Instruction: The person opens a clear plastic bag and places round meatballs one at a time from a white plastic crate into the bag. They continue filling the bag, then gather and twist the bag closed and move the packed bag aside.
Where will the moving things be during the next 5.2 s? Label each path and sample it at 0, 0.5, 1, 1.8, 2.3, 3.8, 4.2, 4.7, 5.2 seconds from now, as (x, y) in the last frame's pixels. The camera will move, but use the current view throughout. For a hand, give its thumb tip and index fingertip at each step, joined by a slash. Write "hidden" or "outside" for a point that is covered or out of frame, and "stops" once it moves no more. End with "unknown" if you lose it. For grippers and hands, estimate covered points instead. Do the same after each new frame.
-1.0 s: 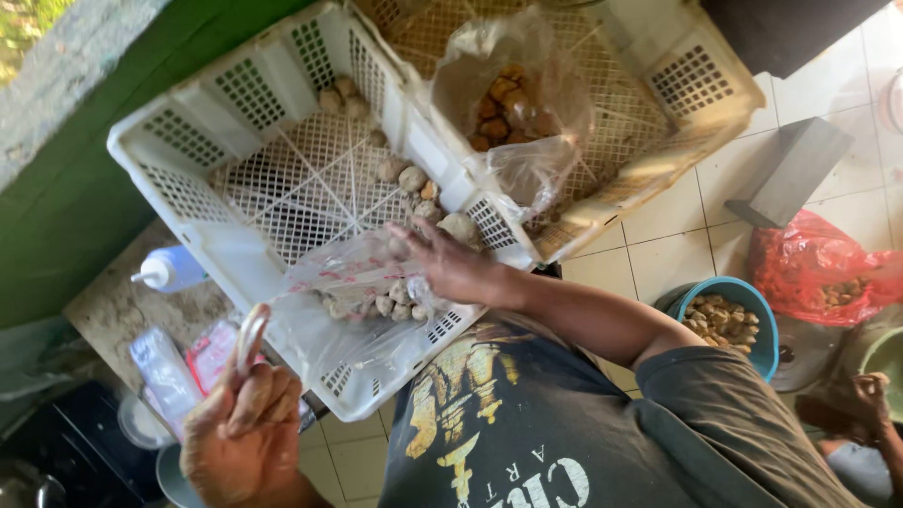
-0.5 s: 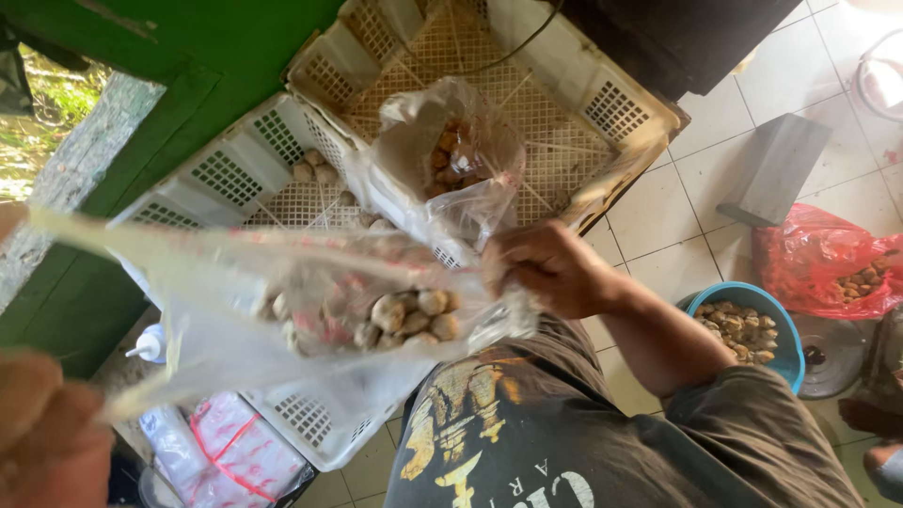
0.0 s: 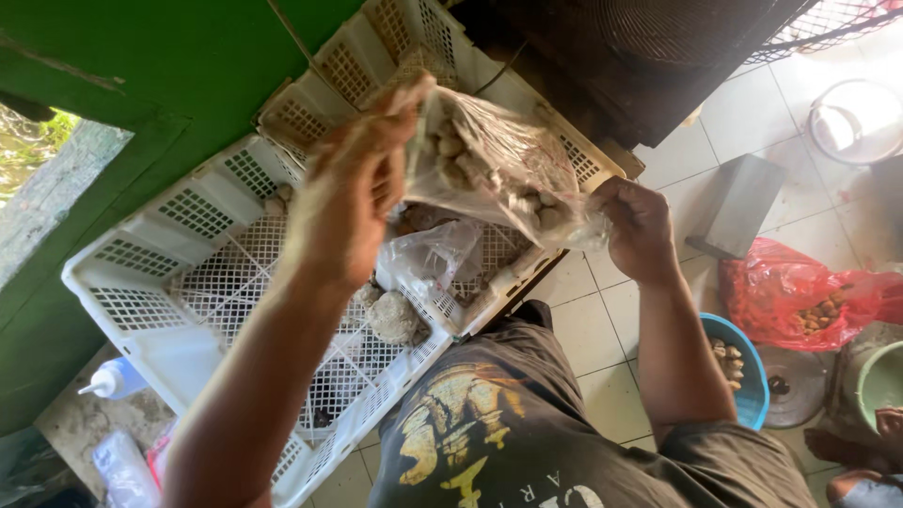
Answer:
clear plastic bag of pale meatballs: (491, 169) (492, 187) (497, 177) (531, 162) (534, 134) (455, 227) stops
left hand: (401, 122)/(413, 89) (416, 249)/(414, 208) (438, 473)/(444, 424) (436, 393)/(431, 379) (414, 402)/(407, 388) outside outside outside (245, 507)/outside
right hand: (605, 206)/(589, 209) (579, 225)/(578, 209) (488, 264)/(450, 222) (574, 122)/(587, 117) (606, 41)/(606, 18) (391, 451)/(378, 448) (369, 410)/(350, 414) (382, 429)/(371, 430) (430, 434)/(422, 429)

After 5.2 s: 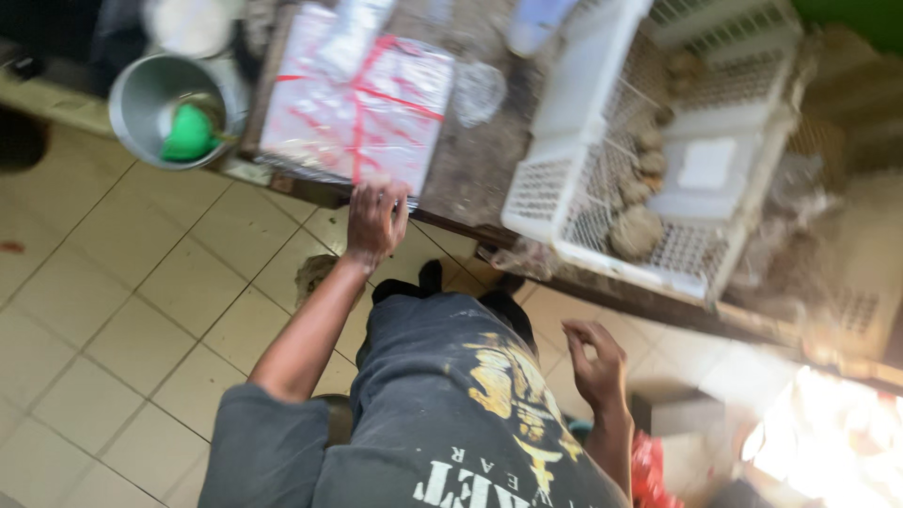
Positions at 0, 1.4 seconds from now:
left hand: (410, 192)/(411, 179) (375, 329)/(366, 310)
right hand: (568, 329)/(565, 319) (534, 264)/(548, 248)

